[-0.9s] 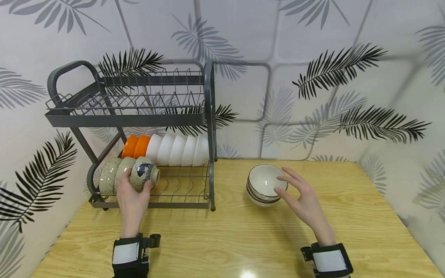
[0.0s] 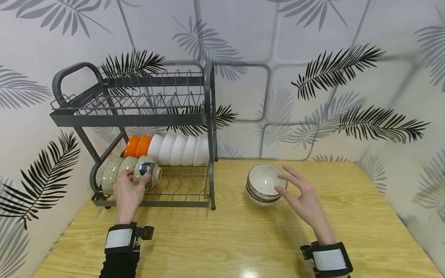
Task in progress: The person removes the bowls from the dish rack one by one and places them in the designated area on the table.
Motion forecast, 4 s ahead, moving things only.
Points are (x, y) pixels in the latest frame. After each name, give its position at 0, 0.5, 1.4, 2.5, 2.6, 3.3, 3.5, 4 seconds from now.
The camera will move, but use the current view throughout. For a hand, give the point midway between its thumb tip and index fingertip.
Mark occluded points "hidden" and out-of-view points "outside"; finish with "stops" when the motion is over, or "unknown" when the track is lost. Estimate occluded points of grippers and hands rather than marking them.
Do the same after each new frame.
speckled gray-green bowl with blue pattern: (147, 171) (149, 171) (161, 171) (216, 201) (219, 205) (228, 210) (230, 211) (236, 211)
left hand: (149, 170) (154, 169) (164, 176) (214, 216) (217, 219) (223, 223) (225, 224) (229, 222)

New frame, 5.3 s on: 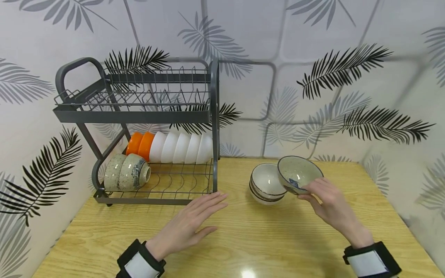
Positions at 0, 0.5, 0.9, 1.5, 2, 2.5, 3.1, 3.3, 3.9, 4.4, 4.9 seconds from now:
speckled gray-green bowl with blue pattern: (300, 175) (310, 177) (312, 184) (309, 189) stops
left hand: (224, 210) (222, 210) (221, 211) (218, 210) (203, 197) (173, 179) (154, 172) (150, 171) (144, 168) (142, 167) (138, 163)
right hand: (294, 191) (303, 191) (304, 194) (304, 200) (302, 196) (301, 196) (300, 194) (301, 194) stops

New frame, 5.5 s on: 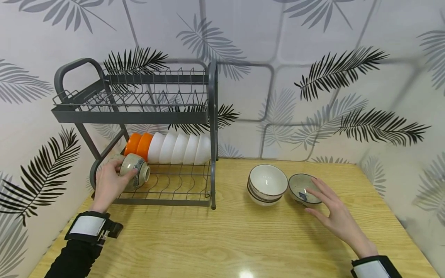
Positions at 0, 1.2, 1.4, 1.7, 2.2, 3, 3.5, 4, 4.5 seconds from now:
speckled gray-green bowl with blue pattern: (134, 171) (136, 171) (138, 170) (143, 169) (154, 172) (178, 179) (201, 192) (222, 209) (232, 215)
left hand: (141, 164) (139, 165) (140, 165) (147, 167) (158, 174) (181, 189) (201, 202) (217, 219) (226, 228)
right hand: (301, 195) (305, 195) (304, 195) (304, 193) (301, 191) (284, 192) (270, 196) (254, 205) (245, 218)

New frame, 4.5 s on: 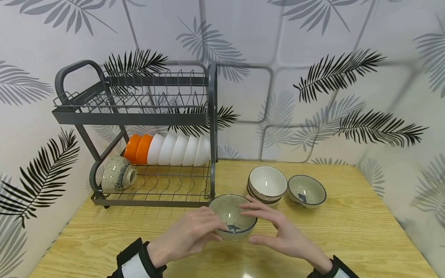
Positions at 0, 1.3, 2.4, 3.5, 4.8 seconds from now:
speckled gray-green bowl with blue pattern: (232, 216) (247, 221) (291, 195) (314, 186) (309, 187)
right hand: (245, 219) (252, 237) (290, 212) (309, 198) (300, 194)

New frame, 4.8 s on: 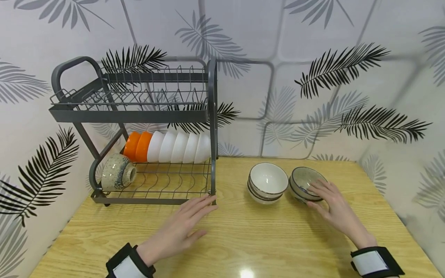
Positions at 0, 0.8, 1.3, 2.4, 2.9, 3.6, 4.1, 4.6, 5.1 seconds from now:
left hand: (215, 213) (183, 185) (159, 173) (131, 167) (125, 165) (124, 168) (123, 168) (118, 164) (122, 168)

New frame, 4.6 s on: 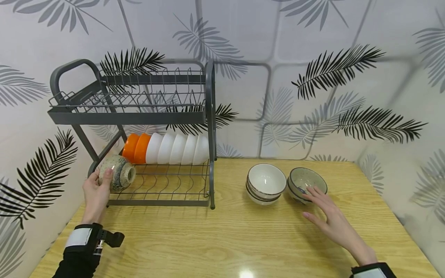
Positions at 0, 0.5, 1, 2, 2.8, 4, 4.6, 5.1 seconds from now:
speckled gray-green bowl with blue pattern: (117, 173) (118, 170) (133, 174) (171, 188) (201, 204) (231, 221) (235, 225) (237, 228)
left hand: (116, 165) (121, 170) (135, 172) (175, 190) (204, 208) (230, 230) (235, 234) (236, 238)
right hand: (297, 199) (298, 199) (300, 194) (288, 196) (274, 201) (249, 215) (243, 234) (243, 243)

